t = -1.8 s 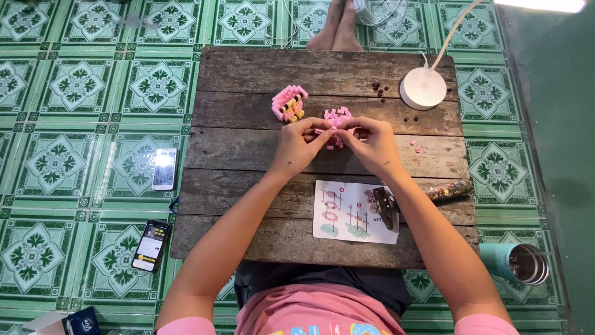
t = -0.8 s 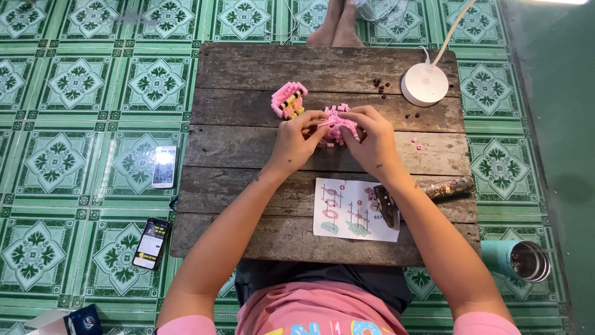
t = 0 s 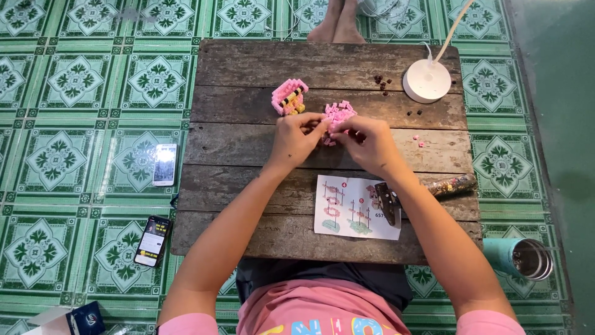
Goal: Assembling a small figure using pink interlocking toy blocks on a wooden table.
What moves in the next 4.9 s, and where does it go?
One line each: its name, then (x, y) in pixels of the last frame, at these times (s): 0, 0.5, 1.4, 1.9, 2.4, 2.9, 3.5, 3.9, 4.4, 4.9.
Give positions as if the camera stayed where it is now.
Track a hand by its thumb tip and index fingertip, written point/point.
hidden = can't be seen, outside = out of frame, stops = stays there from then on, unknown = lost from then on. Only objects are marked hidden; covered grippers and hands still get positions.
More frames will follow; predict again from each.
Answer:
pink and yellow block figure: (290, 99) (290, 99) (290, 99) (292, 98) (317, 120) (318, 127) (317, 130) (316, 131) (303, 119) (278, 102)
left hand: (324, 122)/(325, 117) (328, 126)/(334, 119) (326, 131)/(328, 118) (293, 109)/(282, 82) (320, 124)/(324, 97) (326, 138)/(335, 95) (322, 145)/(335, 96) (321, 147)/(335, 97) (314, 130)/(322, 94) (289, 105)/(288, 93)
right hand: (337, 134)/(334, 131) (338, 128)/(338, 124) (348, 125)/(346, 115) (343, 126)/(338, 116) (339, 127)/(335, 107) (335, 142)/(329, 119) (332, 150)/(331, 124) (329, 151)/(331, 126) (348, 127)/(340, 118) (350, 128)/(341, 119)

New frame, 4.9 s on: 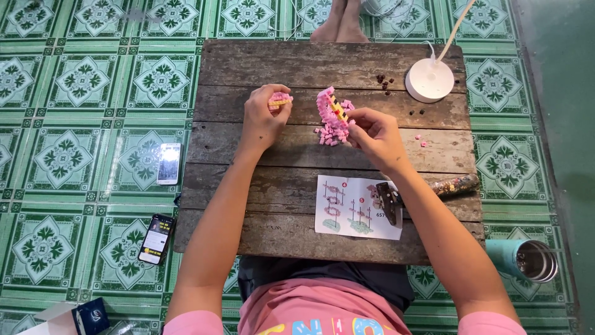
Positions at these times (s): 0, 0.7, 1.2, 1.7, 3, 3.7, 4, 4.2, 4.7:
pink, black and yellow block head section: (334, 110) (333, 118) (336, 126) (337, 130) (360, 116) (371, 129) (370, 129) (370, 129) (363, 130)
left hand: (290, 104)/(289, 93) (329, 119)/(323, 108) (332, 128)/(334, 113) (332, 130)/(336, 117) (322, 122)/(325, 106) (330, 129)/(336, 120) (334, 132)/(336, 123) (334, 128)/(336, 120) (331, 125)/(335, 116)
right hand: (351, 126)/(342, 118) (340, 134)/(341, 118) (329, 136)/(339, 128) (332, 141)/(345, 136) (350, 129)/(354, 114) (337, 126)/(337, 120) stops

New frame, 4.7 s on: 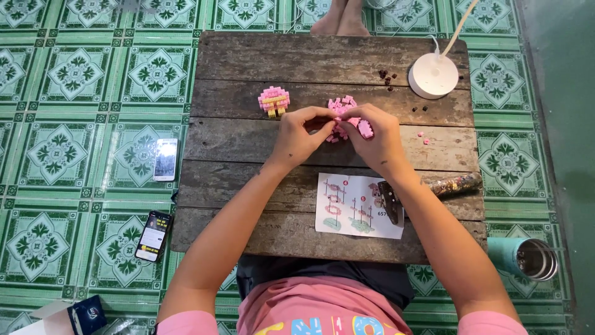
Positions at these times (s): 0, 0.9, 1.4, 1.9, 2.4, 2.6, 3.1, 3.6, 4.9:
pink, black and yellow block head section: (365, 128) (374, 117) (351, 113) (344, 124) (344, 121) (345, 117) (345, 128) (341, 135) (346, 133)
left hand: (332, 123)/(337, 113) (335, 123)/(339, 113) (343, 128)/(342, 110) (337, 122)/(338, 110) (330, 119)/(335, 109) (325, 114)/(332, 104) (335, 120)/(338, 105) (334, 130)/(339, 114) (335, 122)/(340, 105)
right hand: (339, 123)/(340, 118) (357, 124)/(360, 99) (351, 119)/(352, 92) (343, 131)/(342, 108) (348, 125)/(347, 103) (351, 123)/(352, 99) (349, 127)/(345, 104) (342, 134)/(339, 112) (349, 128)/(339, 104)

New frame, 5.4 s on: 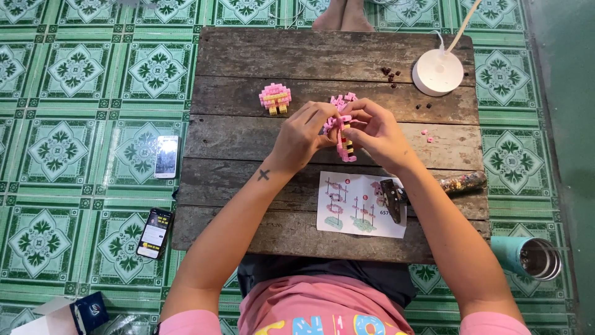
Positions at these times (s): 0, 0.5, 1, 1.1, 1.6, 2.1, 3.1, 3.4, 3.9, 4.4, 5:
pink, black and yellow block head section: (346, 140) (356, 126) (328, 152) (322, 162) (317, 183) stops
pink and yellow block strip with red spot: hidden (324, 129) (311, 100) (315, 97) (335, 99) (343, 116) (336, 117) (335, 117) (331, 116) (337, 121) (339, 121)
left hand: (336, 122)/(341, 117) (328, 119)/(326, 106) (301, 91)/(294, 88) (300, 91)/(294, 91) (314, 102)/(308, 102) (343, 123)/(341, 112) (329, 113)/(334, 103) (333, 117)/(336, 105) (327, 112)/(328, 102) (339, 126)/(342, 109) (343, 125)/(342, 116)
right hand: (342, 129)/(342, 112) (354, 117)/(359, 100) (323, 160)/(320, 141) (316, 170)/(311, 155) (349, 117)/(359, 103) (342, 125)/(346, 116) (353, 118)/(346, 108) (344, 120)/(342, 108) (341, 126)/(340, 117) (346, 118)/(344, 111) (345, 122)/(350, 119)

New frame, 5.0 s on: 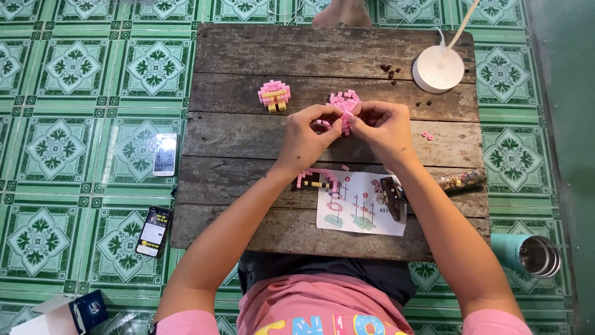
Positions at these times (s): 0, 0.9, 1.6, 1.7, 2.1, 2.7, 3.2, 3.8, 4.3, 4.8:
pink and yellow block strip with red spot: (340, 118) (339, 122) (339, 122) (339, 121) (339, 121) (340, 122) (341, 121) (340, 131) (331, 120) (326, 122)
left hand: (344, 122)/(343, 113) (343, 123)/(343, 119) (340, 119)/(343, 115) (343, 124)/(344, 115) (341, 125)/(343, 114) (340, 126)/(343, 117) (341, 122)/(343, 117) (342, 137)/(343, 129) (331, 113)/(332, 113) (328, 110)/(330, 110)
right hand: (346, 119)/(352, 116) (344, 123)/(348, 118) (346, 122)/(350, 113) (346, 120)/(351, 113) (345, 122)/(347, 115) (344, 125)/(347, 118) (343, 126)/(346, 118) (346, 136)/(343, 129) (355, 123)/(351, 118) (352, 162)/(350, 155)

